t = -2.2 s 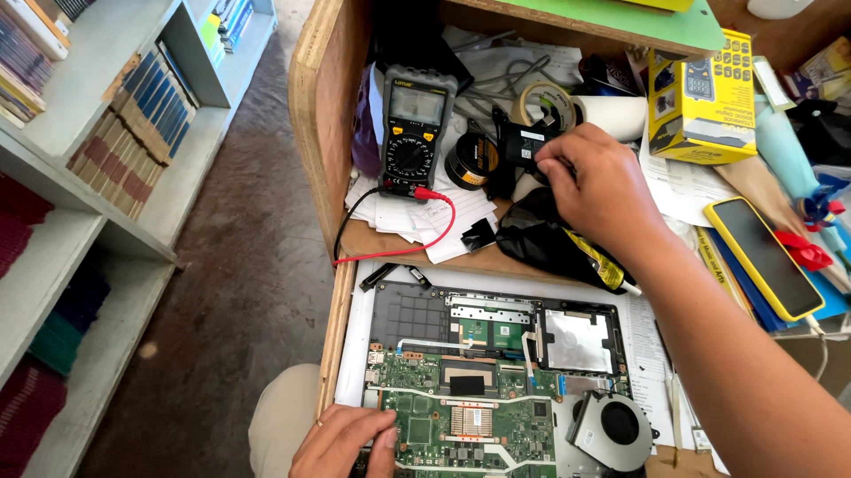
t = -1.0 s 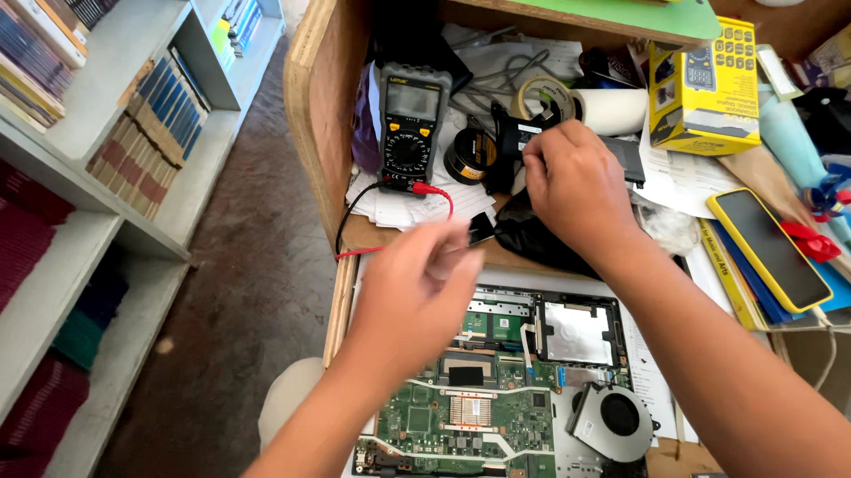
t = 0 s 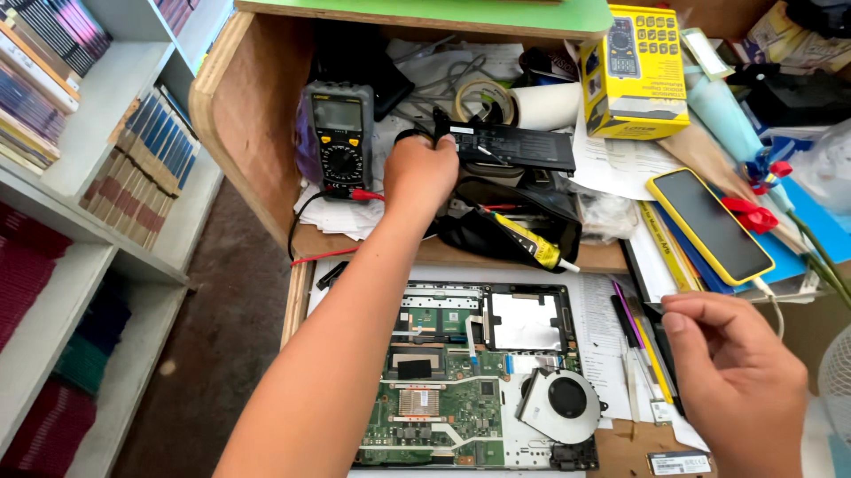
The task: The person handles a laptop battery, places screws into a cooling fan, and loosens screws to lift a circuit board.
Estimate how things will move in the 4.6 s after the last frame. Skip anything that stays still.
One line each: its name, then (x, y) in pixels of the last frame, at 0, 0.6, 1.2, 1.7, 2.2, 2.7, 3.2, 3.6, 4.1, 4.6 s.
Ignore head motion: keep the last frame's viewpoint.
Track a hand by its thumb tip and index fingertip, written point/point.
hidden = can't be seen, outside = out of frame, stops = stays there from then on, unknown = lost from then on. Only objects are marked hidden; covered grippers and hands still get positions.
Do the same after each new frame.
black laptop battery: (508, 146) (499, 161) (374, 320) (414, 358) (454, 403) (471, 413) (488, 419) (493, 425) (495, 426) (500, 417)
left hand: (447, 138)/(438, 172) (427, 162)/(433, 177) (305, 331)/(310, 347) (344, 360)/(351, 364) (391, 387)/(410, 382) (405, 398)/(414, 384) (414, 405)/(426, 394) (423, 413)/(435, 397) (422, 409)/(433, 400) (430, 396)/(441, 384)
right hand: (680, 315)/(673, 309) (667, 334)/(663, 330) (588, 349)/(583, 349) (493, 326)/(490, 331) (434, 346)/(436, 355) (456, 351)/(457, 360) (464, 358)/(465, 370) (475, 372)/(473, 379) (476, 368)/(475, 377) (484, 353)/(493, 364)

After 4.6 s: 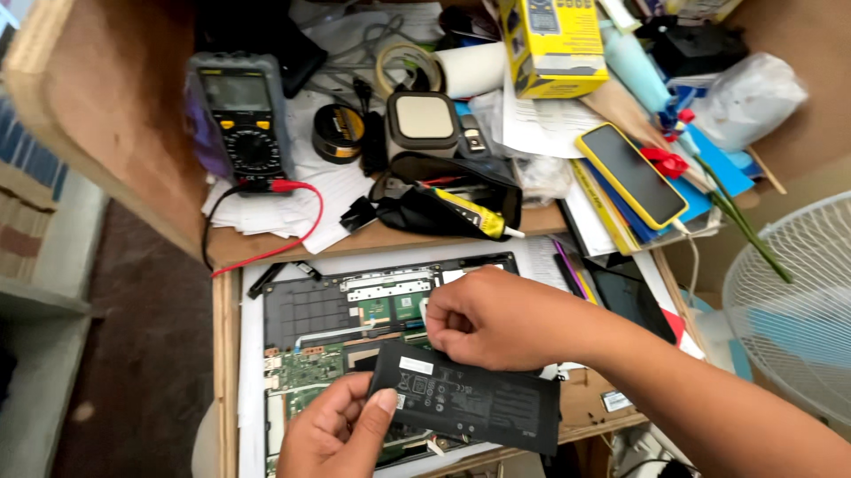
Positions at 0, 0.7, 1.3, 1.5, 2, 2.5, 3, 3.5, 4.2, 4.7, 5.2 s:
black laptop battery: (465, 400) (483, 390) (480, 391) (478, 387) (491, 395) (459, 377) (490, 357) (492, 319) (478, 323) (475, 326) (472, 355)
left hand: (391, 394)/(400, 378) (404, 383)/(416, 374) (409, 384)/(421, 372) (409, 384)/(419, 372) (408, 388)/(422, 376) (380, 386)/(385, 376) (415, 385)/(416, 380) (435, 355)/(422, 366) (418, 358)/(412, 359) (412, 359)/(413, 354) (406, 385)/(412, 378)
right hand: (441, 341)/(452, 351) (457, 329)/(462, 340) (456, 340)/(467, 345) (452, 340)/(462, 339) (461, 335)/(453, 343) (570, 277)/(560, 276) (552, 306)/(548, 309) (564, 373)/(569, 355) (457, 425)/(459, 432) (462, 411)/(465, 415) (544, 399)/(537, 373)

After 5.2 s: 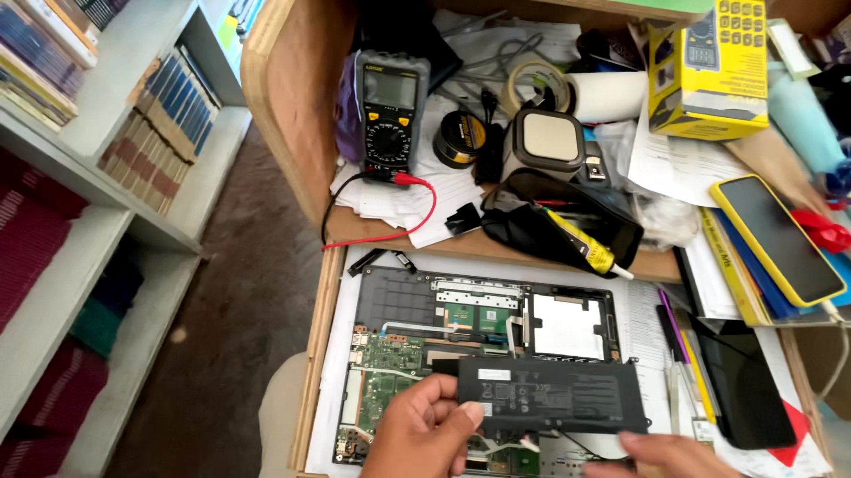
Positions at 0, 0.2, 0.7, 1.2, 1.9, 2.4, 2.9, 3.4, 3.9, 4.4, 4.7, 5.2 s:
black laptop battery: (552, 394) (510, 378) (424, 301) (429, 316) (433, 312) (420, 310) (426, 315) (437, 314) (432, 315) (407, 312) stops
left hand: (478, 405)/(483, 399) (435, 395)/(446, 379) (360, 320)/(370, 309) (364, 328)/(371, 320) (367, 323)/(374, 315) (354, 323)/(351, 310) (360, 327)/(370, 315) (372, 324)/(383, 311) (366, 326)/(375, 313) (335, 328)/(346, 315) (332, 332)/(345, 318) (326, 327)/(345, 323)
right hand: (620, 464)/(615, 433) (650, 440)/(650, 430) (649, 429)/(645, 419) (631, 421)/(625, 413) (624, 417)/(620, 406) (620, 408)/(620, 398) (620, 400)/(615, 393) (621, 395)/(614, 391) (617, 400)/(616, 393) (617, 408)/(615, 399) (616, 413)/(609, 407) (607, 414)/(602, 405)

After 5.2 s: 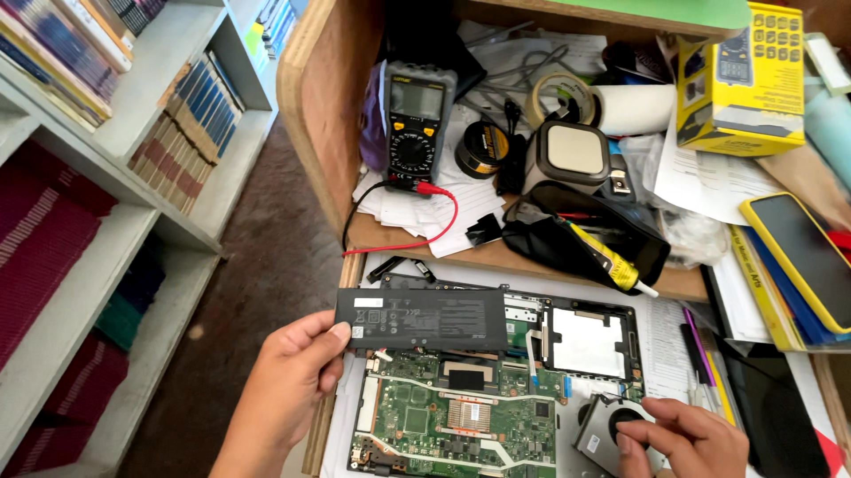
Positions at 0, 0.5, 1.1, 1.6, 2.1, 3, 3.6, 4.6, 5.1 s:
black laptop battery: (420, 319) (459, 313) (468, 316) (468, 316) (460, 313) (474, 309) (491, 316) (464, 313) (465, 311)
left hand: (347, 331)/(365, 327) (386, 317)/(397, 318) (399, 316)/(408, 319) (399, 316)/(406, 316) (390, 315)/(392, 311) (406, 309)/(385, 325) (424, 320)/(428, 331) (403, 314)/(388, 330) (404, 317)/(399, 330)
right hand: (629, 430)/(623, 421) (627, 431)/(624, 424) (623, 430)/(620, 423) (619, 426)/(614, 419) (617, 420)/(615, 411) (607, 425)/(608, 413) (454, 379)/(451, 383) (469, 365)/(461, 366) (457, 375)/(452, 376)

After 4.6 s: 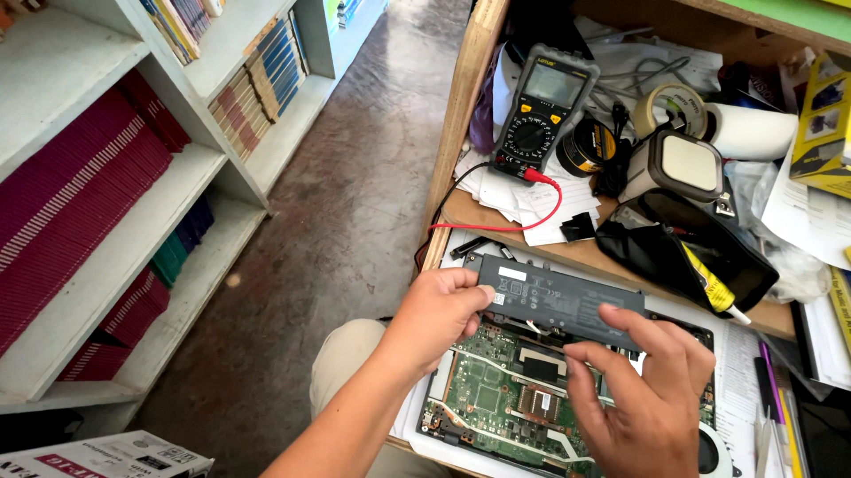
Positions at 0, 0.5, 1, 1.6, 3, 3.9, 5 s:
black laptop battery: (560, 301) (560, 300) (564, 295) (561, 286) (609, 296) (704, 159) (694, 164)
left hand: (493, 293)/(479, 305) (493, 295)/(488, 307) (501, 287)/(492, 301) (514, 283)/(519, 294) (537, 284)/(538, 294) (639, 139)/(630, 156) (454, 322)/(463, 308)
right hand: (577, 350)/(571, 350) (557, 359)/(555, 359) (540, 347)/(542, 343) (531, 318)/(530, 314) (630, 350)/(625, 334) (777, 185)/(768, 172) (679, 455)/(672, 432)

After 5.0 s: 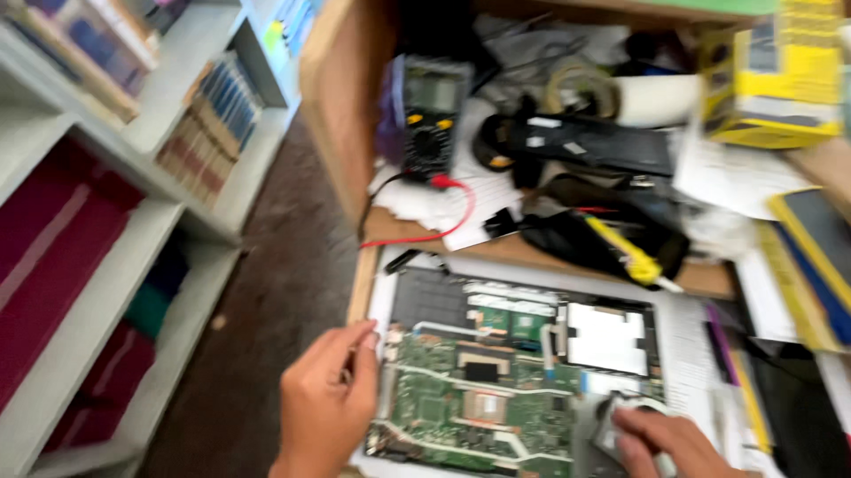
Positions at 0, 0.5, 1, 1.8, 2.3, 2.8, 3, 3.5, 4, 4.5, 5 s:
black screwdriver: (715, 356) (715, 356) (715, 356) (715, 356) (715, 356) (715, 356) (715, 356) (584, 378) (536, 384) (548, 405) (560, 426)
silver laptop cooling fan: (614, 425) (614, 425) (614, 425) (614, 425) (614, 425) (614, 425) (614, 425) (614, 425) (614, 425) (614, 425) (636, 432)
left hand: (367, 344)/(377, 328) (370, 356)/(406, 326) (405, 329)/(400, 340) (401, 330)/(409, 309) unknown
right hand: (630, 434)/(621, 412) (543, 448)/(535, 416) (558, 458)/(552, 429) (688, 443)/(664, 422) (765, 426)/(761, 404) (757, 431)/(749, 400) (769, 457)/(751, 429) (694, 475)/(680, 448) outside outside (716, 456)/(704, 452)

